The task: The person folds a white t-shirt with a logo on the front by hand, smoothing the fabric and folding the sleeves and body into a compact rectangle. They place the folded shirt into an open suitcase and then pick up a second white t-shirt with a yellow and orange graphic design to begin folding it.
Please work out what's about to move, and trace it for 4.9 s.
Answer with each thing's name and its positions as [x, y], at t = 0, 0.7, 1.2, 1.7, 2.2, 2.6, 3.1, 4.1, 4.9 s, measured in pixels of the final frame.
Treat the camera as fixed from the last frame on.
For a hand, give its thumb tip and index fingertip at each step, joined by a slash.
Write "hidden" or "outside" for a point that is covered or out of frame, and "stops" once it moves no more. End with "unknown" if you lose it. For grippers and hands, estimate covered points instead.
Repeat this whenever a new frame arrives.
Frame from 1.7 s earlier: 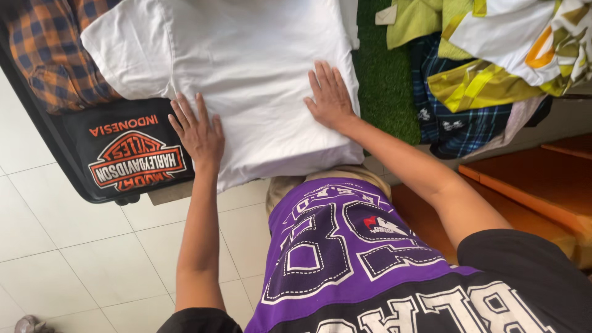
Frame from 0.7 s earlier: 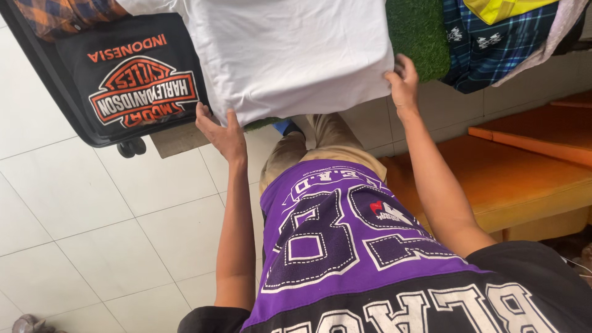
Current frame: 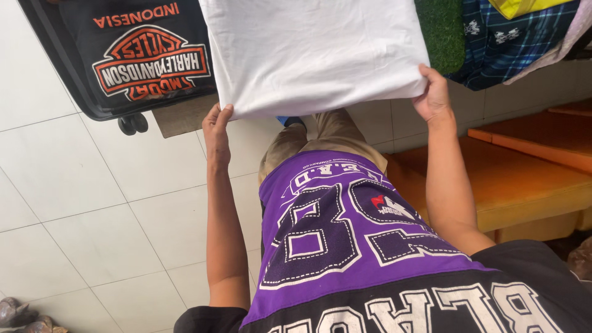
plain white t-shirt: [310, 46] [295, 25] stops
left hand: [230, 108]/[235, 111] [274, 95]/[252, 73] [270, 86]/[249, 63] [260, 77]/[225, 59] [248, 52]/[214, 26] [263, 19]/outside outside outside [282, 80]/[268, 50]
right hand: [421, 66]/[410, 63] [362, 69]/[377, 46] [370, 64]/[384, 40] [380, 67]/[418, 35] [382, 63]/[417, 30] [354, 43]/outside outside outside [313, 80]/[315, 49]

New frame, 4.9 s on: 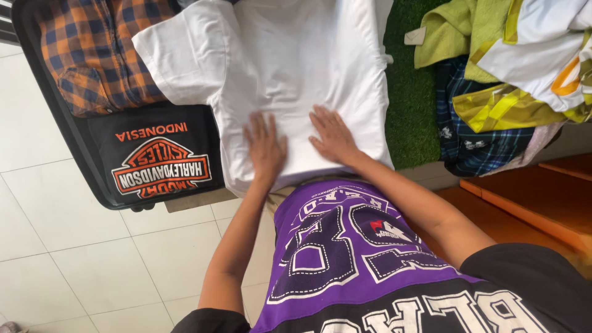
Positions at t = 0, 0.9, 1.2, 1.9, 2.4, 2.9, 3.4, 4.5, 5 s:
plain white t-shirt: [291, 79] [291, 79] [291, 79] [291, 79] [291, 79] [291, 79] [291, 79] [253, 103] [248, 113]
left hand: [282, 135]/[270, 110] [254, 164]/[246, 142] [254, 155]/[247, 137] [260, 150]/[253, 133] [244, 153]/[236, 137] [228, 152]/[219, 138] [290, 97]/[274, 77] [317, 48]/[330, 53] [315, 72]/[314, 70]
right hand: [311, 135]/[312, 109] [331, 145]/[333, 132] [332, 134]/[334, 126] [337, 126]/[339, 124] [319, 138]/[320, 130] [312, 134]/[305, 131] [355, 75]/[341, 81] [332, 72]/[329, 53] [330, 101]/[328, 96]

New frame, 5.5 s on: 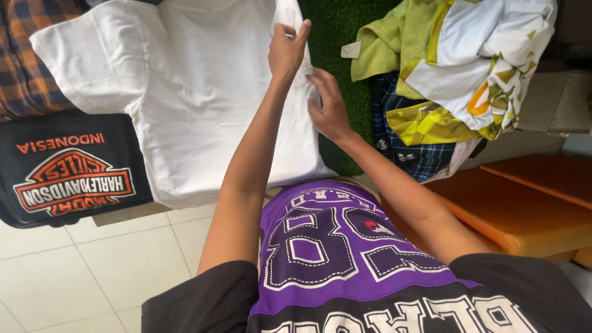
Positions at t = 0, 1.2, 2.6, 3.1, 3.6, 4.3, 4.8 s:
plain white t-shirt: [211, 97] [240, 38] [253, 47] [246, 43] [249, 45] [236, 67] [231, 73]
left hand: [308, 25]/[293, 35] [273, 17]/[272, 19] [301, 75]/[301, 50] [295, 16]/outside [301, 73]/[285, 50] [311, 116]/[299, 118] [311, 112]/[305, 120]
right hand: [311, 104]/[308, 84] [318, 135]/[324, 132] [311, 140]/[320, 117] [314, 139]/[320, 116] [313, 136]/[317, 113] [315, 132]/[318, 118] [330, 123]/[342, 115]

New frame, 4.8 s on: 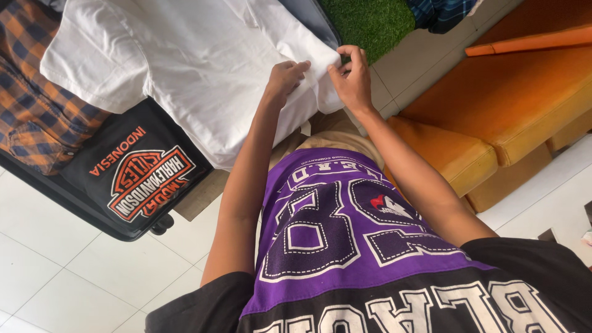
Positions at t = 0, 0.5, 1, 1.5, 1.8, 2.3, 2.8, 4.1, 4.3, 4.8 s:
plain white t-shirt: [204, 65] [212, 66] [203, 75] [207, 93] [214, 91] stops
left hand: [305, 61]/[303, 72] [307, 73]/[304, 76] [296, 102]/[276, 94] [296, 113]/[270, 109] [316, 87]/[301, 94] [322, 71]/[290, 55] [296, 67]/[264, 49] [304, 76]/[280, 59] [306, 84]/[291, 64] [317, 106]/[316, 73]
right hand: [329, 67]/[339, 49] [333, 65]/[338, 56] [317, 79]/[322, 73] [303, 57]/[302, 54] outside outside [230, 19]/outside [237, 4]/outside [282, 46]/[278, 27] [333, 105]/[320, 81]

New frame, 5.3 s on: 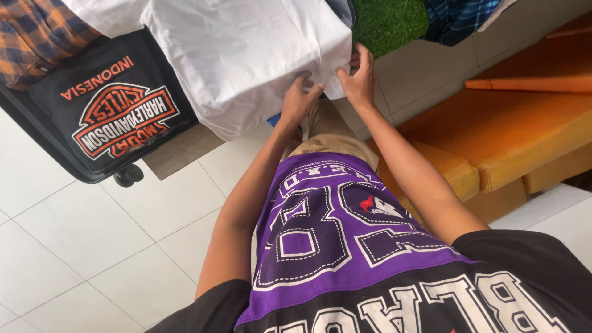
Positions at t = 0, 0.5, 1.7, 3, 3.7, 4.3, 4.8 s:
plain white t-shirt: [248, 51] [243, 50] [249, 5] [244, 15] [244, 8] outside outside
left hand: [322, 87]/[311, 76] [329, 73]/[325, 65] [243, 81]/[238, 74] [162, 18]/[166, 27] [193, 28]/outside [218, 45]/[203, 33] [236, 65]/[216, 43]
right hand: [339, 70]/[352, 49] [346, 68]/[347, 64] [323, 56]/[318, 52] [251, 68]/[247, 66] [225, 8]/outside outside outside

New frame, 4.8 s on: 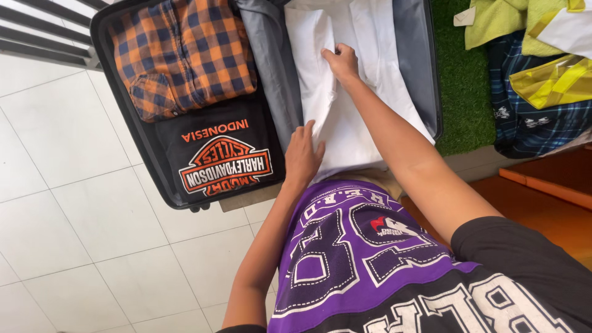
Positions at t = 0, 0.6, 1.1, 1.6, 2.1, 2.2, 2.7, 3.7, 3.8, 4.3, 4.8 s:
plain white t-shirt: [356, 88] [351, 95] [345, 99] [357, 107] [347, 115] [342, 113] [337, 111] [330, 105] [329, 103] [336, 107] [334, 105]
left hand: [323, 143]/[313, 123] [304, 178]/[298, 178] [341, 193]/[337, 182] [333, 196]/[327, 183] [341, 190]/[337, 177] [342, 187]/[334, 172] [298, 153]/[294, 151] [369, 127]/[361, 126] [365, 129]/[361, 131] [317, 165]/[300, 162] [321, 171]/[314, 166]
right hand: [323, 51]/[329, 53] [318, 46]/[319, 44] [325, 47]/[329, 49] [371, 112]/[367, 109] [384, 133]/[379, 129] [377, 138]/[372, 134] [323, 149]/[320, 147] [396, 133]/[393, 129] [397, 133]/[394, 127] [393, 135]/[393, 128] [382, 156]/[382, 150]

